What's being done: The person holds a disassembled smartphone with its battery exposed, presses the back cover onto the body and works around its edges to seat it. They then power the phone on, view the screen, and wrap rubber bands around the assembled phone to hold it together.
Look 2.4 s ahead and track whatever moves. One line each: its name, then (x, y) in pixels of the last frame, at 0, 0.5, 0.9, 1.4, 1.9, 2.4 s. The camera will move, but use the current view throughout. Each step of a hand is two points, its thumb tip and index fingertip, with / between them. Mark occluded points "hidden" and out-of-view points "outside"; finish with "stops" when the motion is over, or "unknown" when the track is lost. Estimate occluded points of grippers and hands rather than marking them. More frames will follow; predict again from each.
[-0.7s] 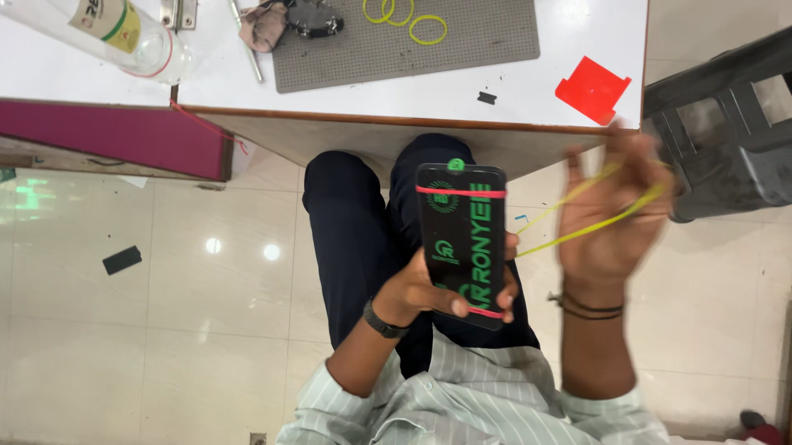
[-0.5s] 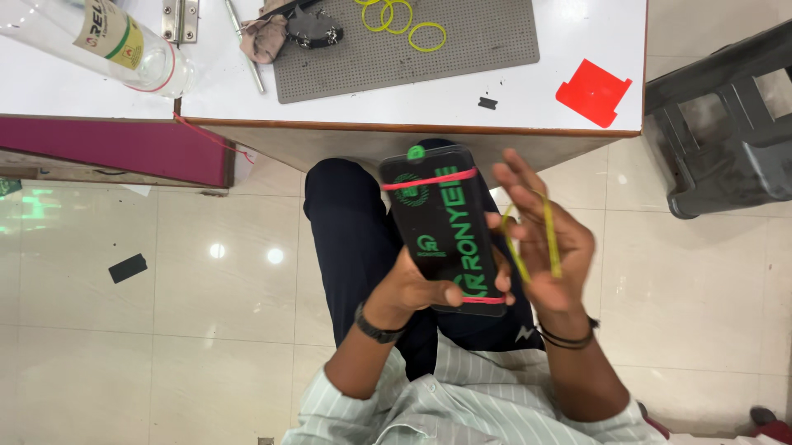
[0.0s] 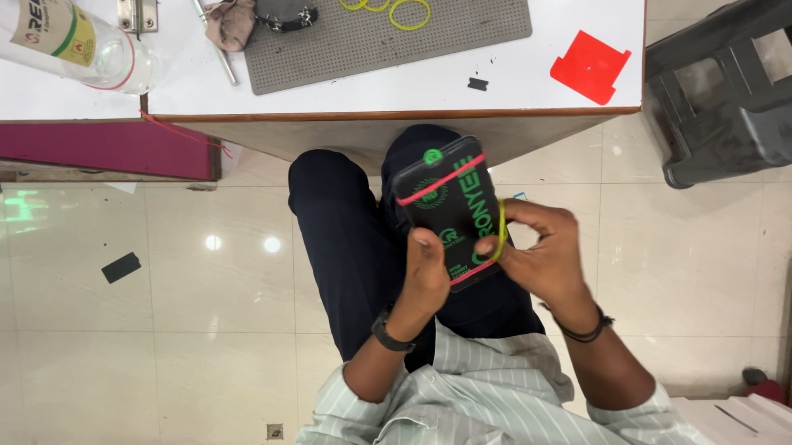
black smartphone with green lettering and red bands: (453, 214) (499, 225) (510, 240) (480, 163) (493, 104) (569, 198)
yellow rubber band: (500, 231) (538, 220) (525, 234) (479, 240) (555, 207) (651, 213)
left hand: (422, 238)/(462, 195) (500, 245)/(516, 224) (497, 241)/(493, 234) (451, 228)/(443, 162) (482, 186)/(445, 137) (510, 207)/(518, 201)
right hand: (475, 241)/(486, 209) (530, 234)/(531, 213) (520, 246)/(534, 219) (500, 307)/(503, 310) (547, 229)/(681, 225) (662, 233)/(624, 117)

